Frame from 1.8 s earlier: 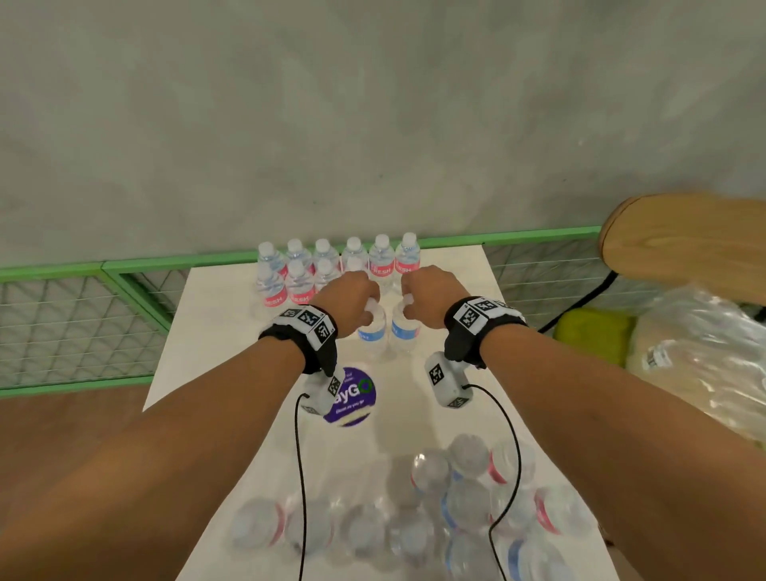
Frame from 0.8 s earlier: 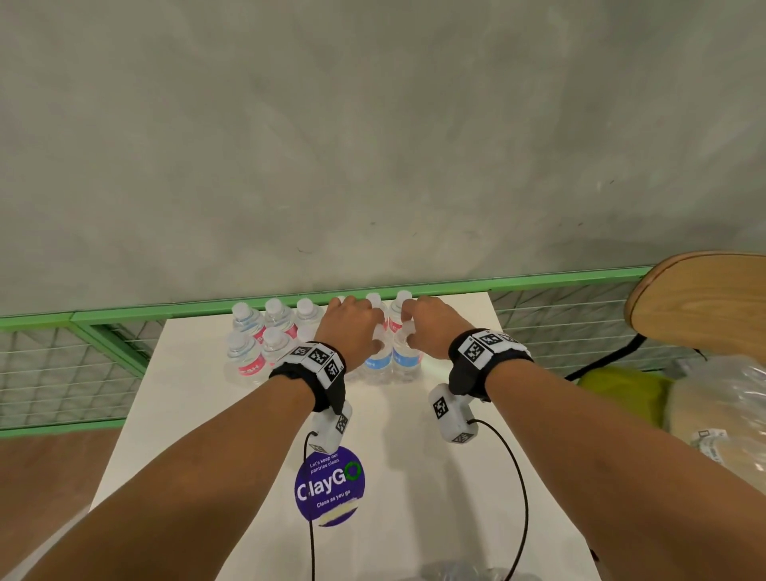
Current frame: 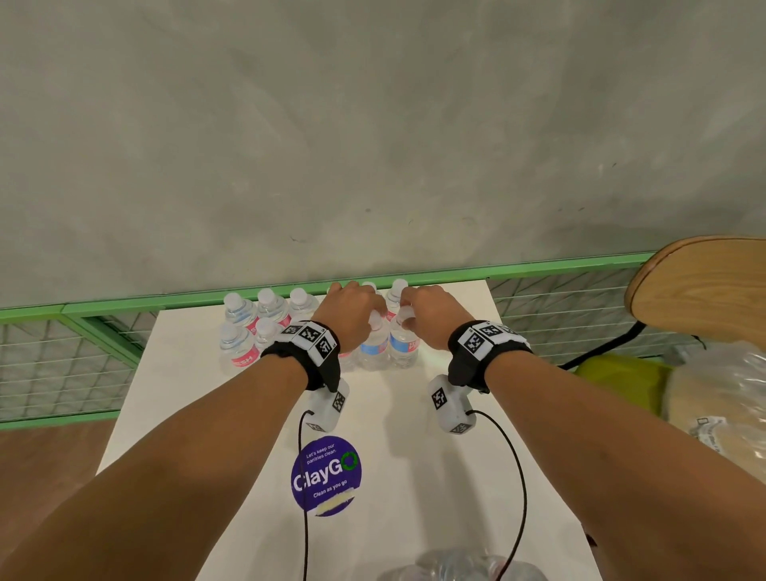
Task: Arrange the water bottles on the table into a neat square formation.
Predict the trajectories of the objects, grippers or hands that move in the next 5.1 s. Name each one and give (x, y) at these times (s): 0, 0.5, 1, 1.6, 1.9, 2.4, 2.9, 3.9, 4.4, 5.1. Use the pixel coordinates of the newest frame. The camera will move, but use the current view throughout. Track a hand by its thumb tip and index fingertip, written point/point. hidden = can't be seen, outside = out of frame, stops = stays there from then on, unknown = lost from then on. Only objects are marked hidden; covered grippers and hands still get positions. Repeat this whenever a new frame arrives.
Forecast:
small clear water bottle: outside outside outside outside outside outside outside (244, 388) stops
small clear water bottle: outside outside outside outside outside outside outside (272, 388) (272, 381) (274, 380)
left hand: (367, 320)/(383, 312) (382, 327)/(377, 307) (374, 320)/(379, 308) (373, 319)/(369, 294) (333, 361)/(328, 338) outside outside (227, 383)/(232, 366) (229, 374)/(234, 350) (231, 377)/(225, 358)
right hand: (405, 320)/(405, 308) (403, 324)/(408, 305) (397, 321)/(410, 304) (395, 321)/(415, 296) (380, 336)/(399, 306) outside outside (264, 374)/(271, 352) (253, 364)/(269, 343) (258, 374)/(276, 348)

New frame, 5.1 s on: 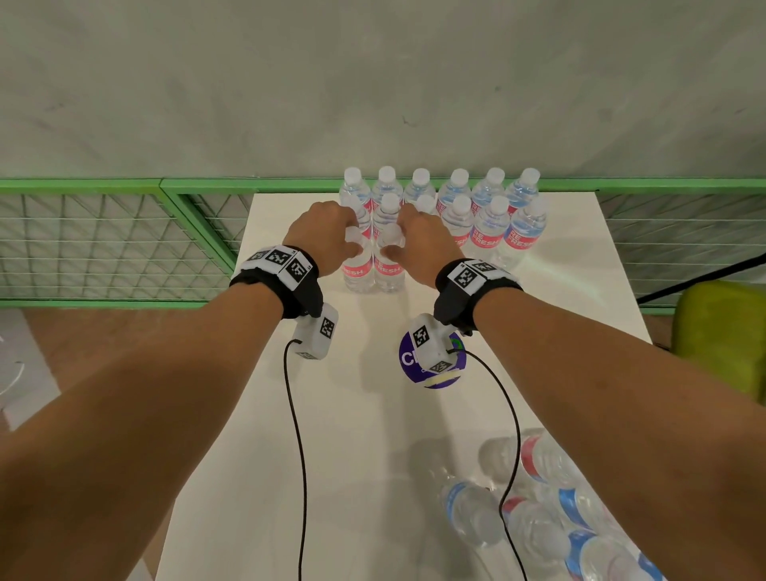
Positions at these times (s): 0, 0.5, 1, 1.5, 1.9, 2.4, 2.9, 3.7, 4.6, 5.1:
small clear water bottle: hidden hidden hidden (480, 554) (478, 508) (452, 294) (437, 260) stops
small clear water bottle: hidden hidden hidden (552, 469) (547, 460) (489, 290) (466, 260) stops
left hand: (361, 247)/(352, 229) (366, 247)/(347, 213) (447, 372)/(432, 349) (499, 562)/(498, 508) (485, 498)/(474, 472) (451, 280)/(449, 265) (438, 243)/(442, 226) (442, 241)/(433, 224) (437, 240)/(435, 222) (485, 244)/(472, 222)
right hand: (386, 248)/(402, 226) (390, 248)/(414, 220) (502, 364)/(526, 354) (576, 484)/(568, 444) (562, 450)/(566, 430) (500, 270)/(496, 254) (471, 239)/(467, 222) (470, 239)/(471, 223) (470, 242)/(472, 227) (523, 247)/(526, 244)

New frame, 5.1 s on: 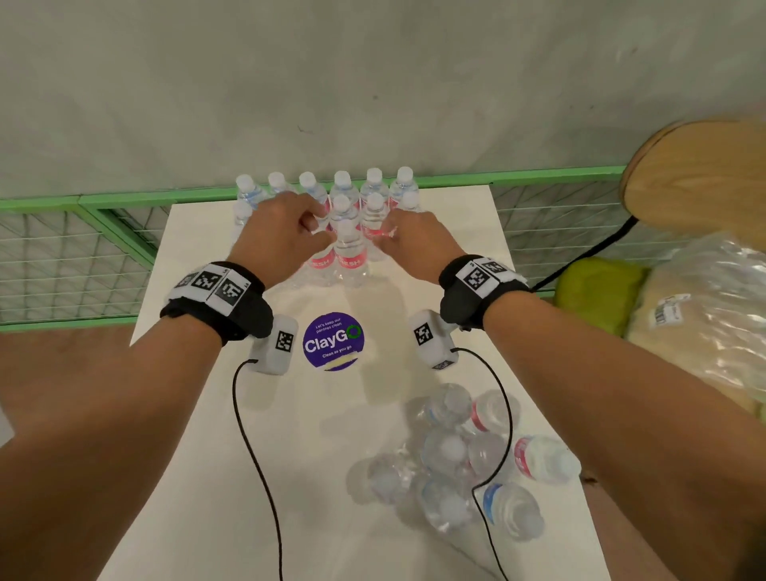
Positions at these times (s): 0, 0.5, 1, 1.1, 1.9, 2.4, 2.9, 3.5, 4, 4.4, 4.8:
small clear water bottle: (390, 477) (390, 477) (390, 476) (388, 463) (385, 255) (384, 255) (384, 254) (383, 248) stops
small clear water bottle: (446, 406) (446, 406) (442, 395) (441, 386) (415, 262) (413, 254) (412, 252) (412, 249) stops
left hand: (332, 235)/(323, 217) (405, 480)/(397, 438) (398, 496)/(394, 466) (397, 477)/(395, 449) (386, 241)/(394, 225) (392, 232)/(385, 216) (387, 237)/(385, 222) (390, 238)/(383, 209) (450, 361)/(442, 336) (467, 482)/(467, 439) (457, 465)/(449, 439)
right hand: (378, 236)/(387, 234) (441, 413)/(446, 396) (463, 408)/(456, 397) (459, 399)/(455, 384) (418, 234)/(421, 221) (419, 241)/(424, 222) (411, 244)/(427, 225) (411, 242)/(440, 222) (468, 354)/(482, 341) (506, 426)/(503, 398) (501, 419)/(503, 403)

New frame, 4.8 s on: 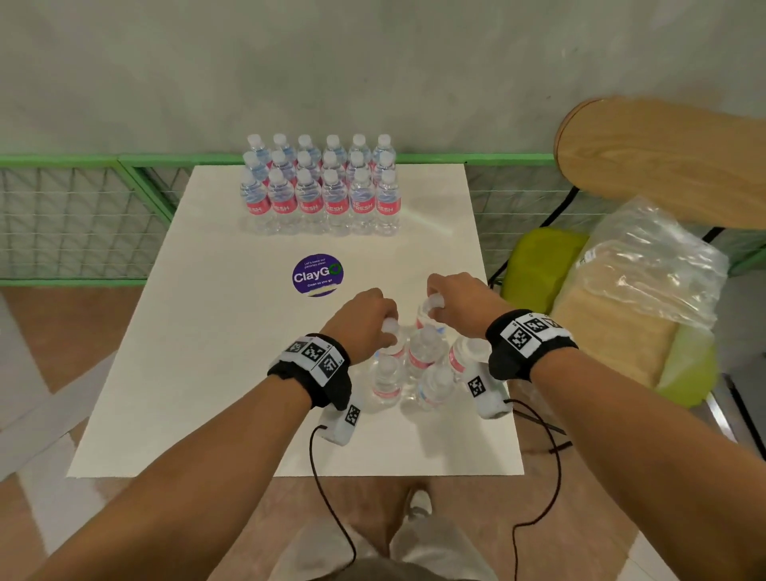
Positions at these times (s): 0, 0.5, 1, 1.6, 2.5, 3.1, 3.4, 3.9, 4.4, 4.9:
small clear water bottle: (390, 339) (284, 272) (255, 224) (252, 223) (255, 224) (250, 217) stops
small clear water bottle: (431, 314) (331, 249) (277, 220) stops
small clear water bottle: (385, 380) (385, 380) (385, 380) (385, 380) (385, 380) (385, 380) (385, 380) (385, 380) (386, 381) (336, 269)
small clear water bottle: (423, 350) (423, 350) (423, 350) (423, 350) (423, 350) (423, 350) (423, 350) (423, 350) (421, 350) (372, 264)
left hand: (395, 339)/(392, 323) (274, 262)/(272, 250) (245, 207)/(247, 195) (245, 206)/(239, 195) (244, 207)/(244, 193) (234, 198)/(224, 183) (281, 211)/(276, 198) (402, 369)/(399, 344) (386, 379)/(387, 362) (334, 259)/(332, 248)
right hand: (433, 311)/(437, 300) (329, 229)/(330, 222) (266, 199)/(270, 191) (265, 200)/(269, 185) (270, 206)/(266, 195) (274, 194)/(290, 173) (336, 213)/(349, 209) (423, 342)/(423, 323) (430, 342)/(429, 337) (373, 245)/(373, 238)

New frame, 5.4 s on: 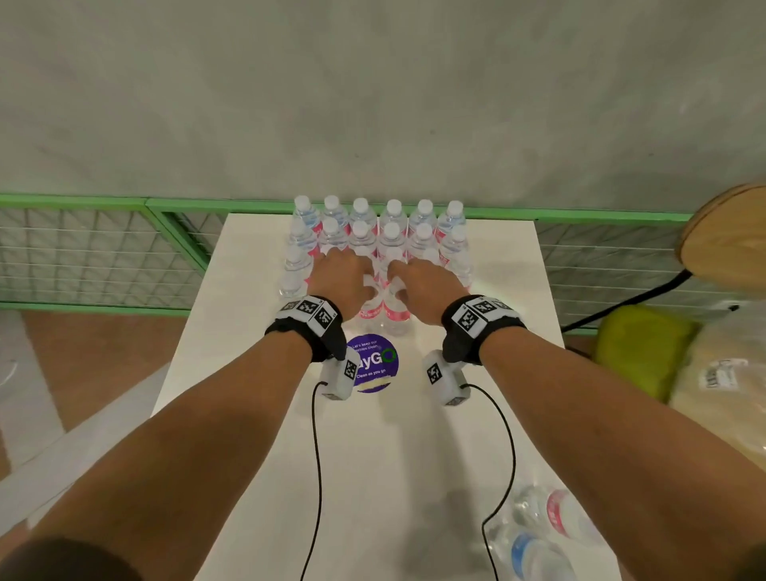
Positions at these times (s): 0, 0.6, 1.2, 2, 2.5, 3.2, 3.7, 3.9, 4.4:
small clear water bottle: (537, 558) (537, 558) (537, 558) (537, 558) (535, 563) (442, 377) (429, 304) stops
small clear water bottle: (565, 513) (565, 513) (565, 513) (565, 513) (566, 514) (492, 363) (457, 306) stops
left hand: (376, 286)/(369, 271) (363, 292)/(365, 270) (368, 289)/(361, 269) (584, 550)/(552, 496) outside/(570, 577) (455, 378)/(458, 359) (435, 292)/(442, 279) (435, 295)/(441, 279) (434, 298)/(437, 278)
right hand: (400, 290)/(394, 277) (389, 298)/(393, 275) (389, 298)/(397, 273) (561, 491)/(564, 468) (609, 542)/(598, 512) (514, 358)/(509, 341) (469, 290)/(461, 275) (463, 302)/(466, 280) (465, 300)/(470, 280)

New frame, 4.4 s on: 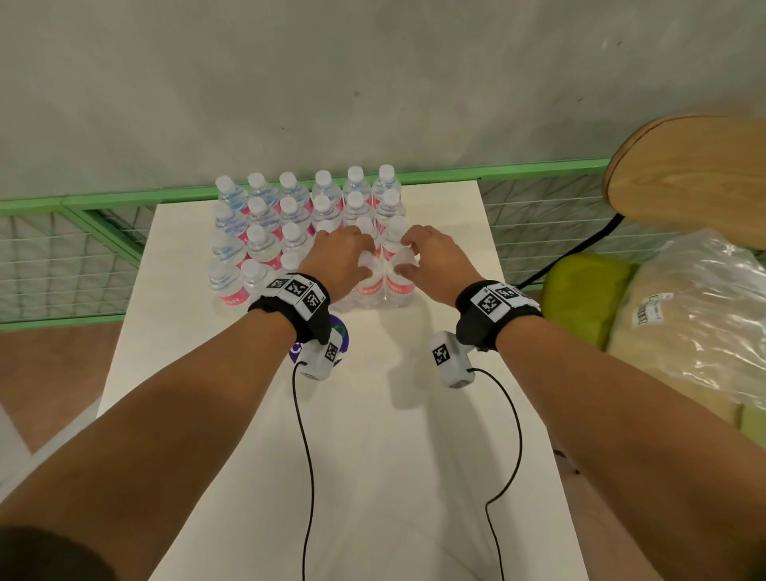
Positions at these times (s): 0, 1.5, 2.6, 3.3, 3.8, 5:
left hand: (370, 269)/(371, 248) (171, 248)/(205, 264) (140, 208)/(193, 230) (201, 175)/(244, 212) (192, 159)/(237, 195) (276, 299)/(216, 281)
right hand: (401, 267)/(404, 247) (429, 231)/(421, 236) (438, 188)/(436, 207) (381, 172)/(385, 216) (390, 155)/(388, 200) (357, 294)/(414, 285)

